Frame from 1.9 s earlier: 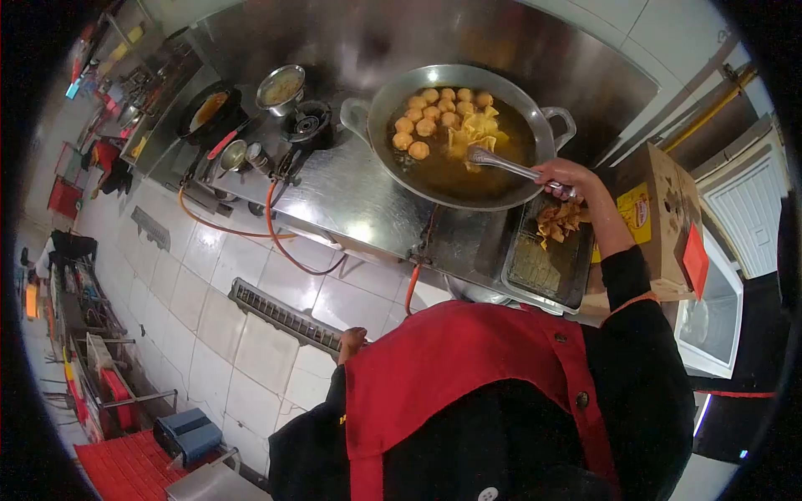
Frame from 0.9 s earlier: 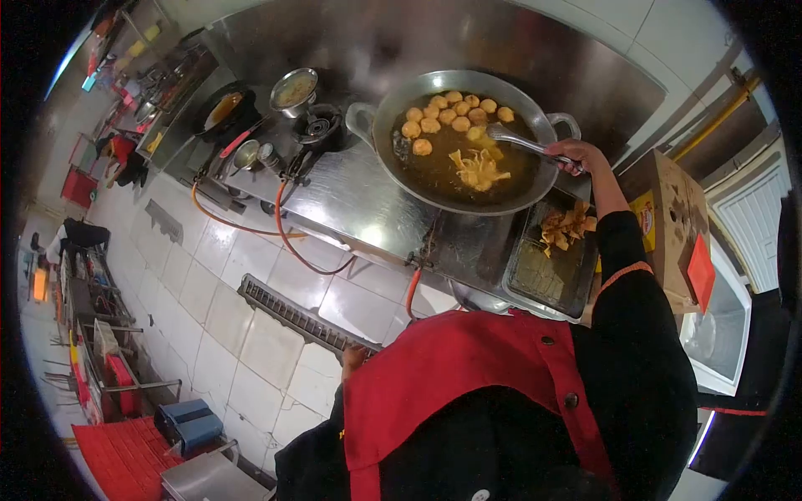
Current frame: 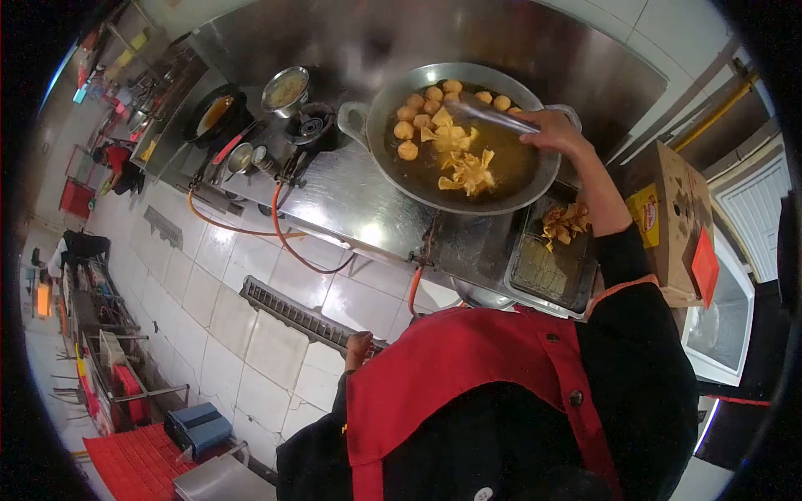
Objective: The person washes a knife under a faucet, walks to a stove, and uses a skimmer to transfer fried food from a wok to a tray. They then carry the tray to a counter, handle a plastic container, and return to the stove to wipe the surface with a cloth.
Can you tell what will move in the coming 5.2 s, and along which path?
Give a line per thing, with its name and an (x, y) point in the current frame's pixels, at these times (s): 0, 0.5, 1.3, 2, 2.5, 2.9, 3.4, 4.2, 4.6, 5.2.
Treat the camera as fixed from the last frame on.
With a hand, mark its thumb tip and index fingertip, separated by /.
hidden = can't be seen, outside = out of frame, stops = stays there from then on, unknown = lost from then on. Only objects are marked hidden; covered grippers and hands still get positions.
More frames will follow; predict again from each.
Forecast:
metal tongs: (496, 118) (514, 159) (520, 172) (489, 172) (485, 171) (512, 173) (537, 176) (597, 292) (588, 281) (547, 283)
fried wonton cluster: (469, 173) (469, 173) (457, 168) (438, 164) (439, 155) (461, 161) (485, 151) (583, 256) (586, 246) (577, 263)
left hand: (371, 334)/(372, 333) (372, 335)/(376, 337) (367, 334)/(372, 339) (369, 338)/(372, 338) (373, 347)/(372, 341) (371, 339)/(373, 340) (364, 333)/(361, 335) (375, 305)/(375, 305) (377, 314)/(376, 314) (387, 333)/(386, 332)
right hand: (526, 143)/(517, 116) (558, 182)/(543, 153) (574, 190)/(550, 169) (530, 184)/(509, 160) (522, 186)/(508, 168) (548, 196)/(538, 184) (571, 209)/(561, 197) (598, 332)/(600, 319) (577, 307)/(591, 290) (563, 316)/(569, 303)

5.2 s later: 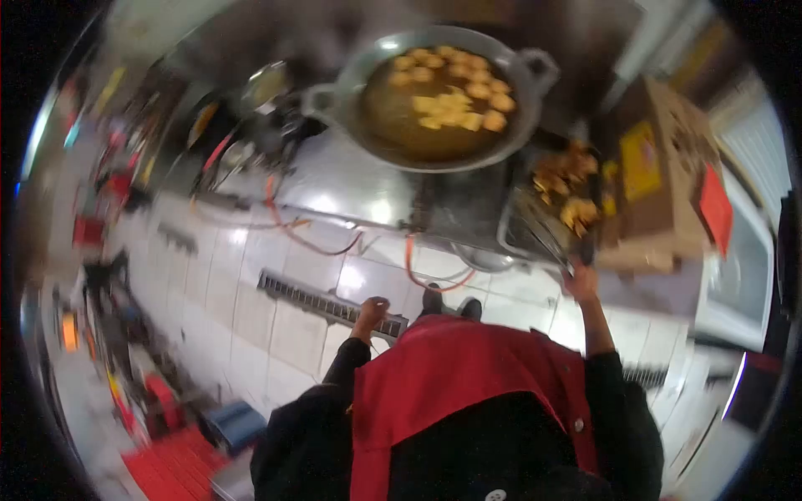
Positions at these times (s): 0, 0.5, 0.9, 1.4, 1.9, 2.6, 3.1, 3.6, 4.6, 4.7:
red-handled mesh skimmer: (244, 115) (244, 115) (244, 115) (244, 115) (244, 115) (199, 111) (112, 308) (179, 437) (215, 449) (213, 450)
clump of fried scraps: (267, 85) (267, 85) (267, 85) (267, 85) (267, 85) (210, 70) (93, 292) (178, 444) hidden hidden
left hand: (388, 305)/(388, 303) (372, 339)/(373, 341) (339, 332)/(338, 334) (312, 385)/(318, 389) (300, 372)/(305, 372) (284, 370)/(290, 371) (280, 429)/(284, 427) (325, 437)/(327, 440) (295, 478)/(298, 476) (286, 490)/(289, 488)
right hand: (565, 271)/(571, 256) (525, 239)/(530, 241) (350, 222)/(361, 230) (211, 213)/(213, 213) (199, 156)/(212, 167) (172, 169)/(174, 171) (132, 342)/(133, 339) (183, 432)/(183, 432) (207, 452)/(209, 451) (205, 455)/(207, 453)

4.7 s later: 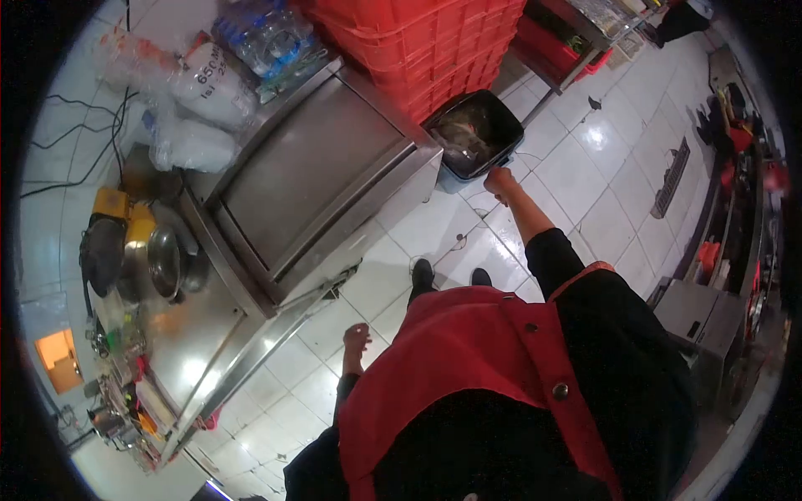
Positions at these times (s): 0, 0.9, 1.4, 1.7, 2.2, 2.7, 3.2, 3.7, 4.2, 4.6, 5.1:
red-handled mesh skimmer: (476, 154) (526, 160) (603, 339) (589, 452) outside outside outside outside outside outside outside
left hand: (369, 332)/(371, 331) (367, 285)/(366, 286) (421, 319)/(421, 318) (459, 357)/(458, 350) (539, 382)/(536, 376) (560, 442)/(558, 438) (528, 475)/(529, 472) (538, 459)/(538, 456) (553, 476)/(552, 474) (552, 478)/(550, 476) (548, 464)/(547, 461)
right hand: (493, 181)/(494, 188) (543, 236)/(540, 216) (558, 434)/(571, 411) (532, 497)/(547, 487) outside outside outside outside outside outside outside

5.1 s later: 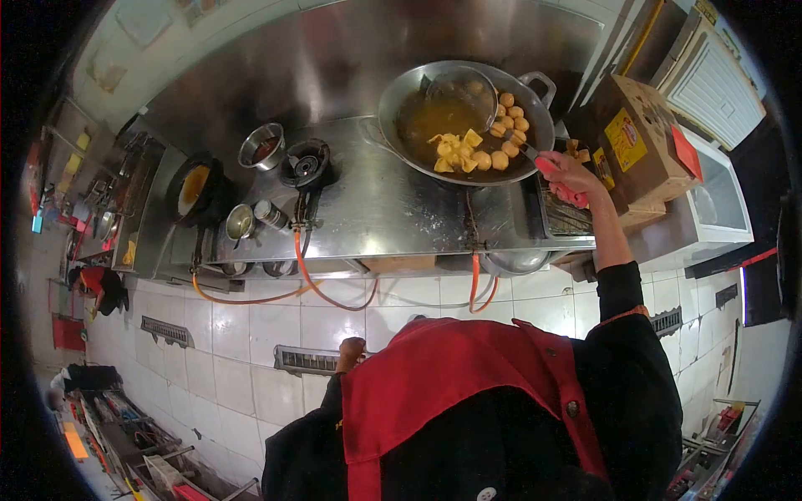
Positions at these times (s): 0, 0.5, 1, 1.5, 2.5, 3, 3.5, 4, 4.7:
red-handled mesh skimmer: (496, 129) (527, 100) (533, 138) (551, 149) (576, 146) (571, 131) (521, 157) (493, 140) (503, 130)
batch of fried balls: (505, 120) (505, 120) (505, 120) (505, 120) (505, 120) (505, 120) (505, 120) (479, 105) (478, 99)
left hand: (363, 345)/(363, 348) (366, 340)/(365, 340) (373, 331)/(372, 332) (368, 340)/(366, 341) (369, 339)/(369, 336) (371, 341)/(369, 339) (370, 339)/(372, 342) (366, 338)/(366, 341) (365, 345)/(364, 346)
right hand: (548, 177)/(540, 159) (600, 191)/(589, 155) (611, 234)/(599, 194) (622, 258)/(612, 211) (643, 260)/(636, 214) (581, 213)/(586, 180) (515, 210)/(516, 202) (513, 156)/(512, 159) (543, 167)/(534, 162)

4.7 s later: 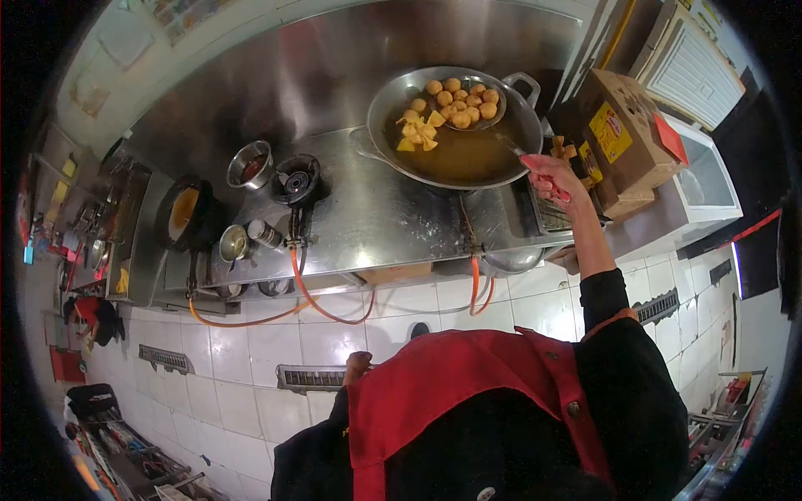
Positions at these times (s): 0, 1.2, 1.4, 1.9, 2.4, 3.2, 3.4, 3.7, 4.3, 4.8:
metal tongs: (554, 215) (554, 215) (555, 216) (552, 203) (539, 239) (523, 249) (539, 246) (546, 238) stops
red-handled mesh skimmer: (496, 133) (594, 161) (593, 161) (570, 144) (555, 145) (629, 174) (653, 187) (650, 197) (640, 199) (655, 194)
batch of fried balls: (466, 104) (560, 131) (552, 132) (513, 121) (496, 118) (560, 130) (587, 142) (588, 165) (559, 200) (555, 207)
left hand: (371, 357)/(370, 358) (617, 217)/(606, 231) (595, 209)/(586, 220) (586, 193)/(589, 200) (566, 241)/(565, 246) (569, 250)/(569, 255) (587, 245)/(591, 250) (596, 240)/(597, 244) (593, 238)/(596, 245) (593, 238)/(588, 241)
right hand: (537, 166)/(529, 162) (626, 221)/(612, 212) (628, 220)/(614, 211) (618, 203)/(606, 194) (610, 193)/(598, 188) (672, 216)/(666, 212) (690, 229)/(683, 224) (683, 239)/(678, 231) (672, 237)/(670, 228) (686, 236)/(683, 222)

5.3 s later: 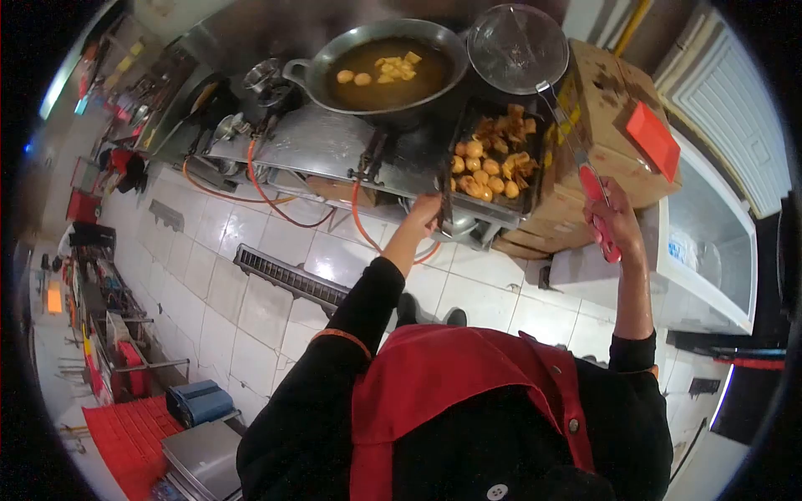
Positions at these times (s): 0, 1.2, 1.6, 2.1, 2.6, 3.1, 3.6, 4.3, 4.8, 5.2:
metal tongs: (445, 197) (387, 201) (402, 190) (425, 180) (451, 190) (449, 193) (450, 185) (456, 196) (376, 143) (217, 164)
red-handled mesh skimmer: (544, 90) (362, 89) (414, 84) (521, 129) (527, 167) (527, 170) (530, 173) (551, 161) (481, 60) (280, 53)
pair of fried balls: (353, 78) (340, 82) (380, 73) (473, 107) (479, 157) hidden hidden hidden hidden hidden
left hand: (441, 190)/(446, 196) (385, 203)/(391, 209) (402, 186)/(410, 192) (426, 180)/(431, 186) (448, 193)/(452, 199) (447, 195)/(451, 201) (449, 192)/(453, 197) (446, 200)/(448, 201) (368, 147)/(385, 147) (213, 168)/(226, 160)
right hand: (590, 202)/(590, 186) (422, 122)/(423, 120) (489, 129)/(488, 130) (584, 232)/(583, 215) (559, 270)/(563, 249) (565, 285)/(568, 255) (563, 295)/(568, 271) (573, 283)/(578, 259) (517, 199)/(521, 177) (297, 95)/(304, 87)

